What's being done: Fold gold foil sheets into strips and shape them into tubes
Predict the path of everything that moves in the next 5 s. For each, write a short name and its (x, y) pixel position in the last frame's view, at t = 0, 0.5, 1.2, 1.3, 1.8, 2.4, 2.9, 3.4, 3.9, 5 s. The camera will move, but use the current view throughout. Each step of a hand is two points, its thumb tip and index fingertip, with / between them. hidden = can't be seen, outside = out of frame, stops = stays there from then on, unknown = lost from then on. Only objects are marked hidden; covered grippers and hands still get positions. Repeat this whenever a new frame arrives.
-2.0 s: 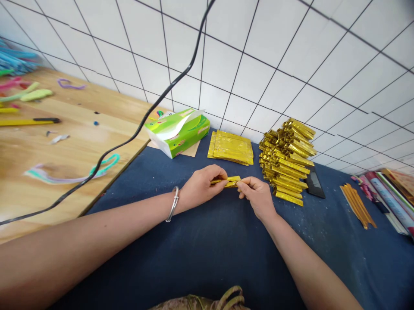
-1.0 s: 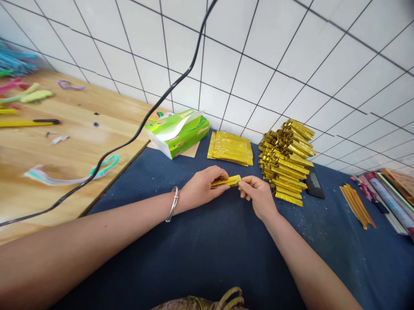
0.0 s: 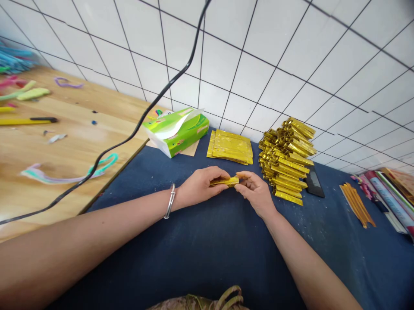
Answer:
left hand: (226, 186)/(230, 180) (226, 187)/(230, 181) (228, 186)/(229, 179) (227, 186)/(230, 180) (227, 185)/(231, 180) (227, 186)/(231, 181) (227, 186)/(232, 182) (227, 187)/(232, 184) (227, 186)/(231, 182) (216, 183)/(219, 179)
right hand: (238, 186)/(238, 176) (238, 186)/(237, 181) (237, 190)/(237, 176) (237, 190)/(237, 176) (239, 188)/(239, 177) (239, 187)/(239, 180) (238, 187)/(239, 181) (239, 188)/(239, 186) (236, 188)/(236, 183) (236, 187)/(233, 187)

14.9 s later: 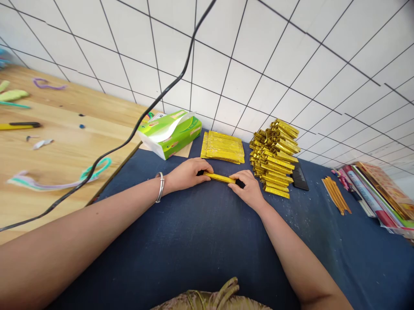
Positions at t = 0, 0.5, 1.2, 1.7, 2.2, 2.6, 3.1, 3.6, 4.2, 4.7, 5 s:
folded gold foil strip: (220, 177) (220, 174) (220, 170) (221, 172) (218, 167) (220, 173) (223, 180) (221, 183) (221, 186) stops
left hand: (210, 178)/(213, 174) (209, 175)/(211, 167) (208, 171)/(208, 163) (209, 170)/(210, 164) (211, 173)/(212, 163) (213, 176)/(215, 168) (215, 186)/(222, 176) (213, 179)/(219, 174) (213, 185)/(216, 180) (212, 196)/(215, 187) (212, 195)/(216, 186)
right hand: (231, 184)/(230, 179) (236, 180)/(235, 172) (239, 179)/(236, 171) (241, 177)/(237, 171) (240, 178)/(237, 170) (241, 177)/(238, 170) (243, 176)/(237, 170) (239, 179)/(233, 170) (233, 183)/(230, 178) (225, 195)/(223, 186) (226, 193)/(225, 186)

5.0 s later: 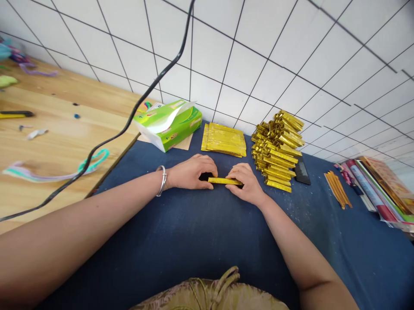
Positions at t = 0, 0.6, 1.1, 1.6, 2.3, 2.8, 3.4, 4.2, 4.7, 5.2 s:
folded gold foil strip: (224, 181) (225, 176) (223, 173) (223, 174) (222, 174) (222, 174) (222, 174) (222, 174) (223, 170) (223, 170)
left hand: (213, 188)/(217, 179) (214, 177)/(216, 172) (212, 174)/(213, 170) (213, 174)/(212, 172) (213, 174)/(211, 174) (214, 175)/(213, 172) (214, 175)/(213, 175) (213, 174)/(213, 174) (212, 170)/(211, 170) (212, 170)/(210, 170)
right hand: (228, 186)/(226, 180) (229, 183)/(228, 175) (233, 180)/(231, 175) (232, 179)/(231, 176) (231, 179)/(231, 178) (231, 179)/(229, 176) (231, 180)/(228, 178) (231, 178)/(229, 177) (235, 174)/(234, 173) (235, 174)/(234, 175)

